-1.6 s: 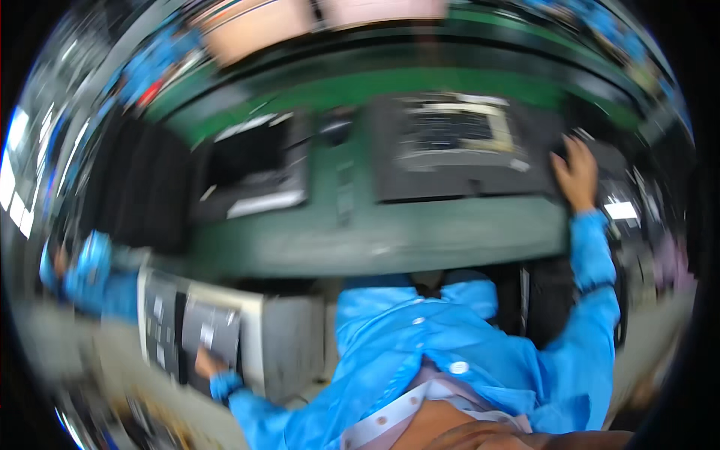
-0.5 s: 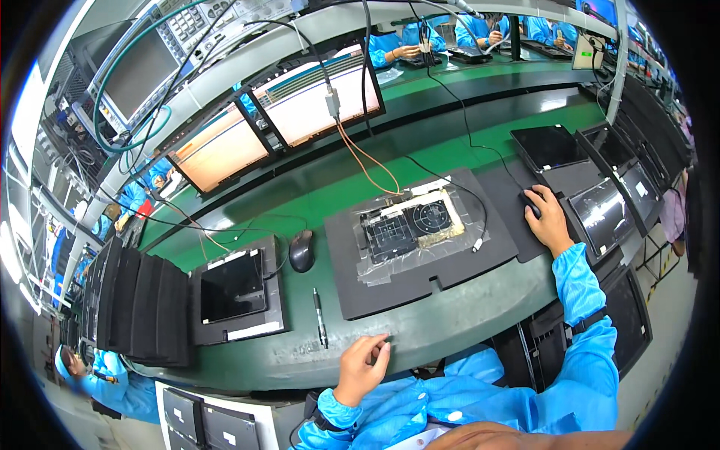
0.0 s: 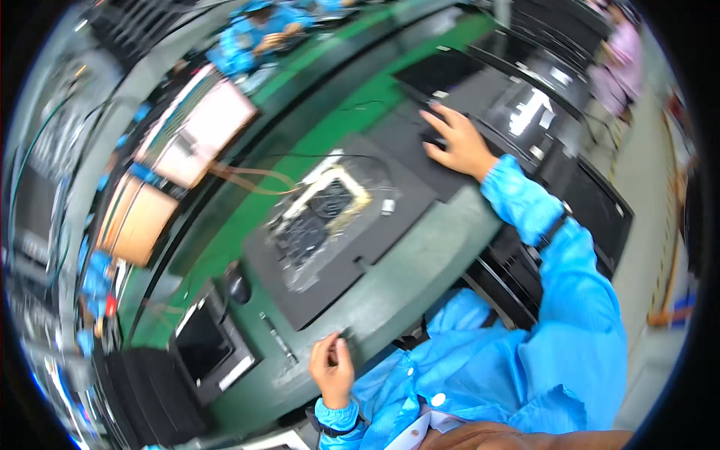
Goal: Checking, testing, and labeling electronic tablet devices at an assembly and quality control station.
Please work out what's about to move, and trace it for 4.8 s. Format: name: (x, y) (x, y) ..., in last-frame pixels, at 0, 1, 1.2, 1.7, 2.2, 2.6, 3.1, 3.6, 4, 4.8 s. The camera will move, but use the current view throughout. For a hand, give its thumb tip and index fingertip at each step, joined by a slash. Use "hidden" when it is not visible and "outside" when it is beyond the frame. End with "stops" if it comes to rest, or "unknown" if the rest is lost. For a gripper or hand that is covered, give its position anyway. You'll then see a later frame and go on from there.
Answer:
film-covered tablet: hidden (595, 172) (603, 173) (267, 307) (285, 341) (337, 375) (339, 376) (349, 355) (352, 250) (333, 212)
black cable with silver plug: (388, 206) (388, 206) (388, 206) (390, 205) (349, 273) (353, 354) (353, 360) (354, 334) (395, 176) (379, 160)
left hand: (340, 340)/(337, 334) (345, 345)/(342, 337) (426, 340)/(407, 299) (265, 354)/(263, 335) (251, 373)/(252, 352) (314, 400)/(304, 393) (323, 398)/(311, 393) (326, 378)/(317, 368) (288, 271)/(242, 246) (336, 263)/(295, 245)
right hand: (435, 142)/(431, 116) (609, 197)/(610, 181) (616, 195)/(616, 181) (400, 203)/(389, 194) (362, 276)/(351, 265) (377, 343)/(357, 346) (371, 352)/(358, 352) (383, 334)/(381, 329) (401, 205)/(387, 204) (406, 203)/(393, 161)

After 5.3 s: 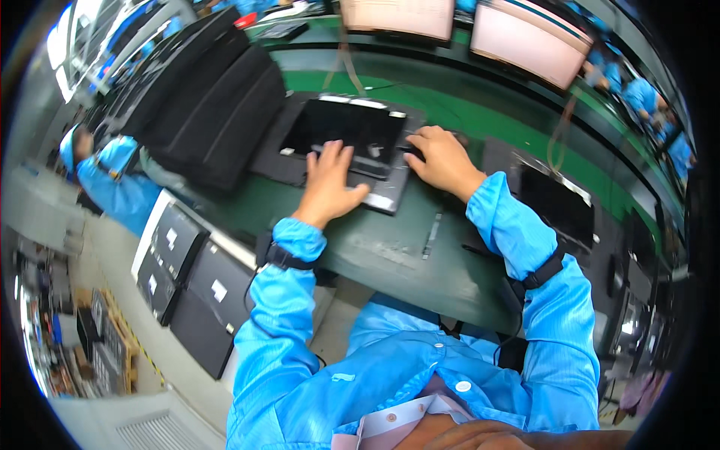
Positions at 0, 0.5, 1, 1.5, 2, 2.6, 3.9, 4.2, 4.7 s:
film-covered tablet: (343, 136) (316, 156) (203, 333) hidden hidden (200, 326) stops
film-covered tablet: (642, 247) (642, 247) (642, 247) (642, 247) (639, 250) (665, 268) (337, 293) (338, 296) (341, 291)
black cable with small plug: (405, 147) (397, 157) (388, 168) (388, 168) (388, 168) (388, 168) (365, 277) stops
left hand: (363, 187)/(351, 148) (286, 178)/(285, 167) (179, 330)/(188, 327) (180, 296)/(178, 297) (383, 257)/(385, 246) (492, 283)/(506, 274) (315, 317)/(311, 311) (318, 318)/(316, 310) (324, 312)/(321, 301)
right hand: (416, 158)/(419, 147) (452, 83)/(450, 66) (446, 140)/(461, 129) (459, 153)/(470, 129) (630, 249)/(640, 256) (664, 302)/(670, 290) (387, 280)/(373, 272) (387, 278)/(375, 272) (397, 274)/(383, 270)

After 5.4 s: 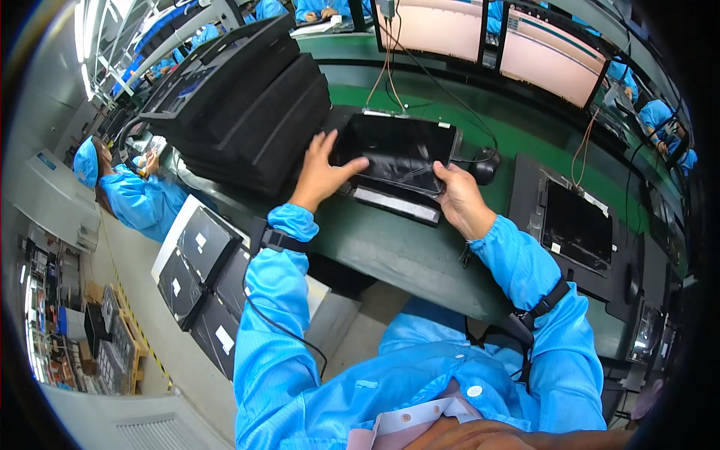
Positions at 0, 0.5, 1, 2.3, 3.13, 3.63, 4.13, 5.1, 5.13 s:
black pen: (466, 254) (466, 254) (475, 249) (267, 289) (243, 331) (288, 314) (293, 289) (436, 244) (437, 244)
black cable with small plug: (458, 160) hidden hidden hidden hidden hidden (443, 162) stops
left hand: (362, 163)/(334, 131) (365, 180)/(343, 147) (320, 216)/(312, 201) (244, 371)/(232, 366) (247, 368)/(234, 364) (256, 362)/(229, 359) (253, 357)/(230, 350) (434, 264)/(440, 259) (431, 264)/(436, 259)
right hand: (435, 162)/(428, 161) (422, 194)/(443, 174) (482, 231)/(480, 229) (252, 301)/(253, 299) (234, 345)/(230, 334) (293, 330)/(274, 312) (315, 316)/(307, 306) (634, 201)/(630, 216) (633, 200)/(630, 215)

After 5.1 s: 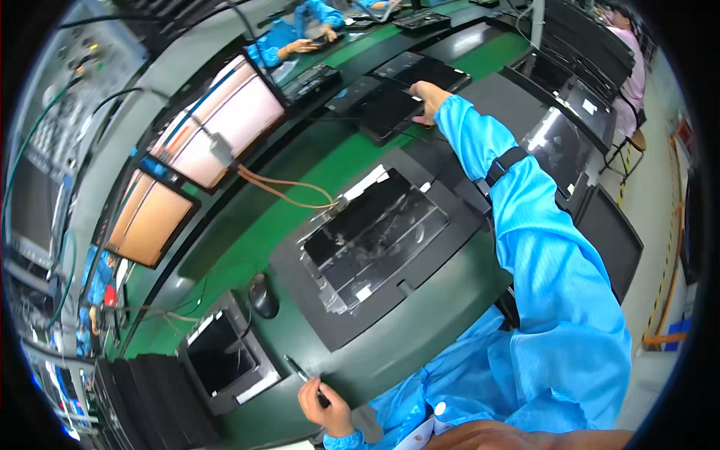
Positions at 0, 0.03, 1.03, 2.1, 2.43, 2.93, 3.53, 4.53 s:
black foam tray: (610, 242) (610, 242) (610, 242) (610, 242) (610, 242) (610, 242) (610, 242) (304, 361)
black foam tray with two face-up tablets: (396, 92) (399, 90) (542, 103) hidden hidden hidden hidden (563, 159)
left hand: (321, 383)/(319, 379) (319, 385)/(317, 380) (311, 379)/(312, 375) outside (327, 423)/(312, 422) outside outside outside/(358, 409)
right hand: (416, 88)/(430, 97) (414, 88)/(429, 96) (498, 102)/(501, 106) (416, 324)/(408, 318) (469, 278)/(460, 272) (448, 281)/(443, 274) (482, 301)/(479, 299) (477, 378)/(471, 389)

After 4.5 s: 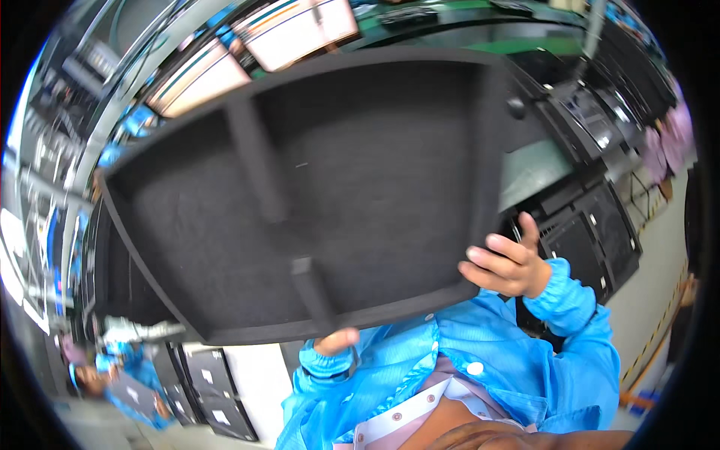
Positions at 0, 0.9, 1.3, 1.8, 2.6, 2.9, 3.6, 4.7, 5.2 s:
film-covered tablet: (403, 121) (403, 121) (403, 121) (405, 119) (271, 374) (268, 370) (258, 364) stops
black cable with silver plug: (453, 98) (453, 98) (460, 100) (457, 94) (471, 111) stops
black foam tray: (309, 202) (274, 391) (261, 384) stops
black computer mouse: (515, 107) (515, 107) (515, 107) (510, 98) (504, 87) (500, 96) stops
left hand: (340, 339)/(341, 290) (298, 390)/(306, 378) (374, 299)/(377, 281) (418, 148)/(407, 120) (258, 385)/(257, 382) (262, 392)/(247, 394) (401, 230)/(402, 219) (407, 229)/(407, 219) (398, 229)/(399, 223)
right hand: (472, 263)/(465, 269) (399, 286)/(388, 282) (467, 106)/(461, 96) (457, 100)/(458, 92) (498, 87)/(496, 75) (495, 97)/(494, 85) (548, 140)/(550, 122) (496, 103)/(493, 88) (523, 102)/(527, 90)

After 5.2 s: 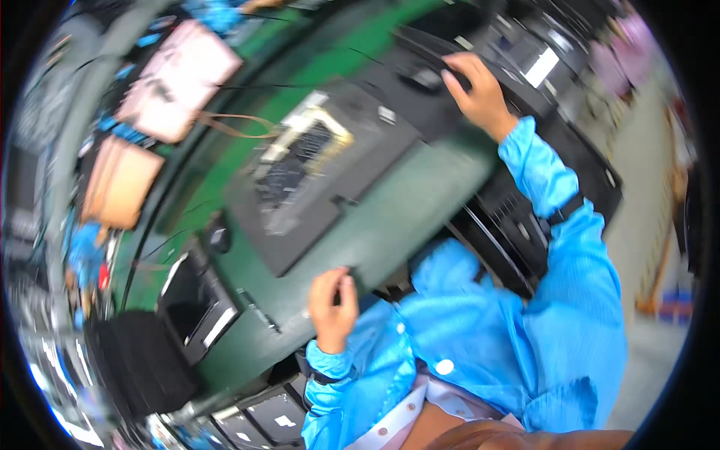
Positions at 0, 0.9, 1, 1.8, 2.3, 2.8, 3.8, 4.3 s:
film-covered tablet: hidden (538, 222) (467, 243) (356, 319) (365, 324) (362, 317) (314, 157) (320, 153)
black cable with silver plug: (387, 115) (387, 115) (387, 115) (343, 288) (352, 301) (357, 282) (366, 107) (368, 107)
left hand: (345, 277)/(344, 271) (444, 325)/(420, 254) (451, 321)/(436, 267) (341, 355)/(333, 344) (347, 357)/(339, 345) (347, 345)/(339, 332) (319, 208)/(277, 187) (321, 206)/(280, 187)
right hand: (449, 79)/(449, 63) (565, 204)/(561, 176) (499, 172)/(489, 166) (344, 269)/(344, 262) (352, 289)/(349, 284) (365, 289)/(348, 273) (365, 136)/(369, 107) (378, 151)/(371, 125)

